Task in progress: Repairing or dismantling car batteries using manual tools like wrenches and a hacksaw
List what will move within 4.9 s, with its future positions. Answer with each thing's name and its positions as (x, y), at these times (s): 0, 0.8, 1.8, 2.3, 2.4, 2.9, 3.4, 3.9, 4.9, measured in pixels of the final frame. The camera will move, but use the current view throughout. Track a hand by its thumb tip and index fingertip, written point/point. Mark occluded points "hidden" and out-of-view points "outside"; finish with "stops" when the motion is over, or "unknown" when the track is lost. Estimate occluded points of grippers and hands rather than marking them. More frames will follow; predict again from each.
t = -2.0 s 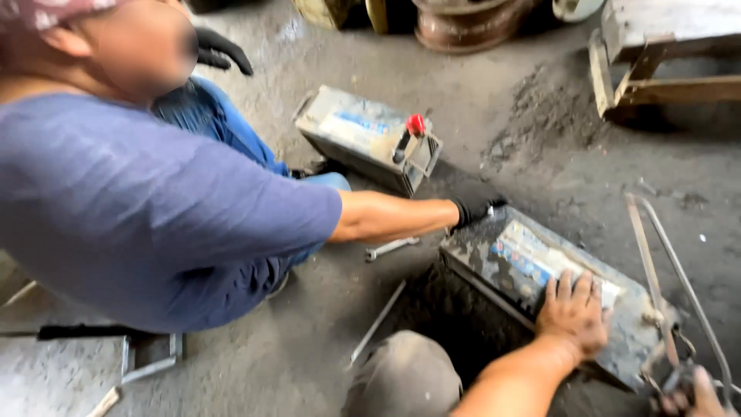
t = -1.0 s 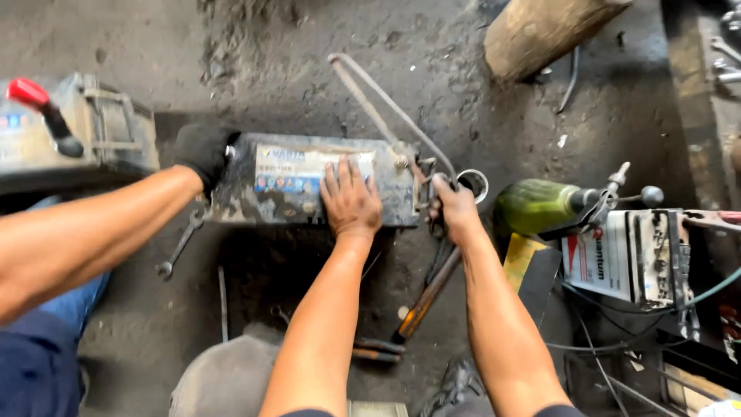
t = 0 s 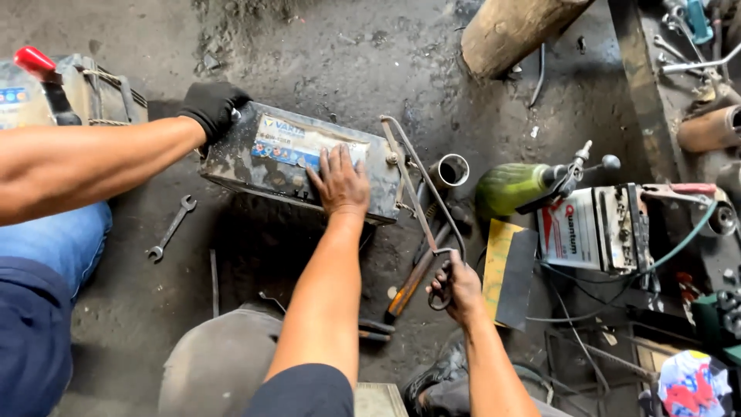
metal-frame hacksaw: (423, 208) (413, 179) (392, 127) (388, 133) (402, 141) (409, 162) (424, 193) (389, 130) (385, 126)
dark Varta car battery: (303, 162) (303, 159) (304, 152) (300, 160) (306, 148) (305, 156) stops
right hand: (449, 252)/(446, 265) (440, 220)/(440, 231) (422, 181)/(424, 195) (420, 172)/(422, 179) (431, 194)/(432, 201) (434, 203)/(436, 214) (446, 213)/(449, 225) (417, 176)/(421, 181) (423, 164)/(421, 165)

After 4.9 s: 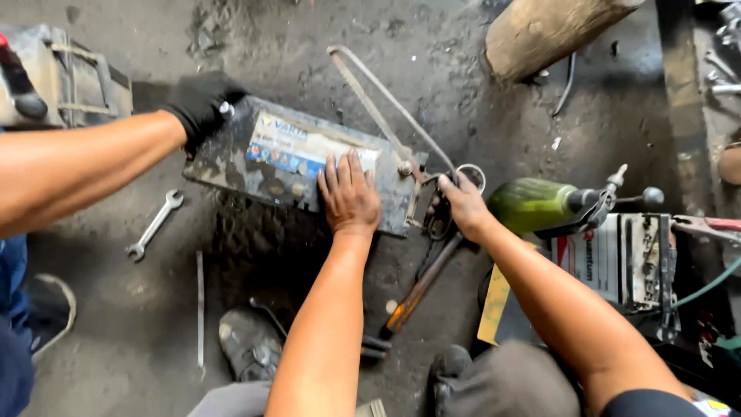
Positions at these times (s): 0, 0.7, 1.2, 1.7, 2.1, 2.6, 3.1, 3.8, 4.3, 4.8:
metal-frame hacksaw: (397, 130) (411, 135) (420, 155) (450, 203) (454, 209) (408, 144) (401, 130) (400, 130) (412, 138) (443, 194)
dark Varta car battery: (303, 162) (303, 157) (312, 156) (305, 148) (309, 146) (301, 142) (306, 152) (298, 157) (303, 145) (292, 151)
right hand: (438, 177)/(436, 177) (443, 188)/(448, 193) (460, 224)/(467, 229) (478, 253)/(484, 257) (478, 252)/(487, 260) (448, 231)/(447, 228) (437, 207)/(449, 213) (435, 206)/(446, 212) (447, 214)/(458, 220) (472, 249)/(483, 256)

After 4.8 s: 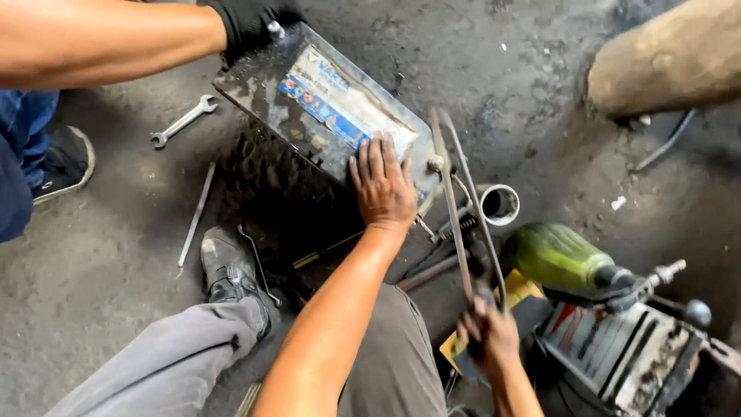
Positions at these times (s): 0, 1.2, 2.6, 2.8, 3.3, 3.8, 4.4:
metal-frame hacksaw: (468, 218) (460, 165) (467, 205) (460, 193) (460, 196) (455, 160) (459, 164)
dark Varta car battery: (331, 111) (336, 107) (333, 131) (340, 118) (341, 103) (340, 100) (343, 109)
right hand: (470, 286)/(477, 297) (464, 243)/(472, 247) (468, 285)/(473, 279) (460, 266)/(463, 268) (461, 269)/(469, 280) (457, 243)/(462, 250) (463, 247)/(473, 261)

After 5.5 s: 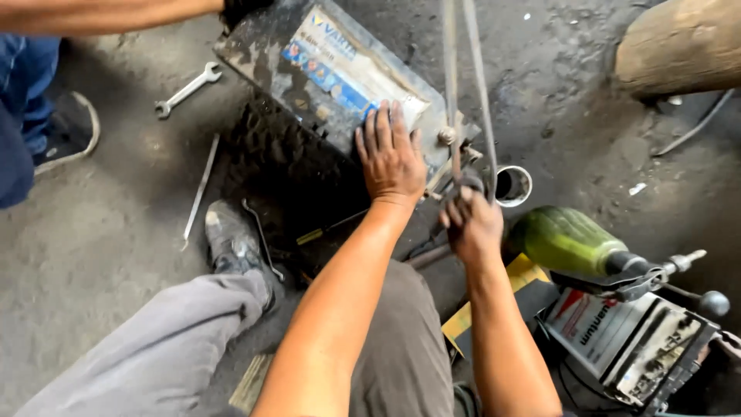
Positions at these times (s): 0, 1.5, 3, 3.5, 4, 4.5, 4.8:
metal-frame hacksaw: (469, 95) (464, 93) (462, 128) (461, 104) (460, 141) (458, 111) (460, 115)
dark Varta car battery: (340, 83) (335, 89) (330, 73) (333, 83) (325, 78) (327, 94) (337, 93)
right hand: (461, 197)/(467, 215) (464, 193)/(461, 198) (468, 232)/(469, 239) (456, 197)/(461, 205) (463, 234)/(471, 249) (490, 184)/(463, 185) (494, 195)/(467, 190)

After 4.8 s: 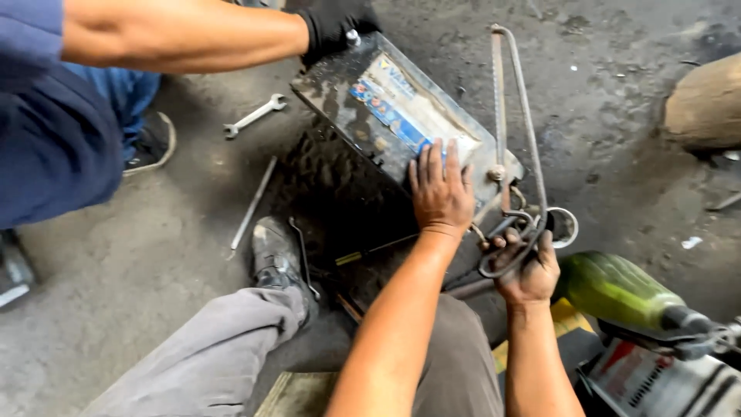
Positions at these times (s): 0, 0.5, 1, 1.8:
metal-frame hacksaw: (516, 148) (522, 178) (521, 193) (522, 144)
right hand: (547, 227)/(519, 220) (564, 238)/(523, 259) (559, 256)/(521, 284) (561, 214)/(527, 242)

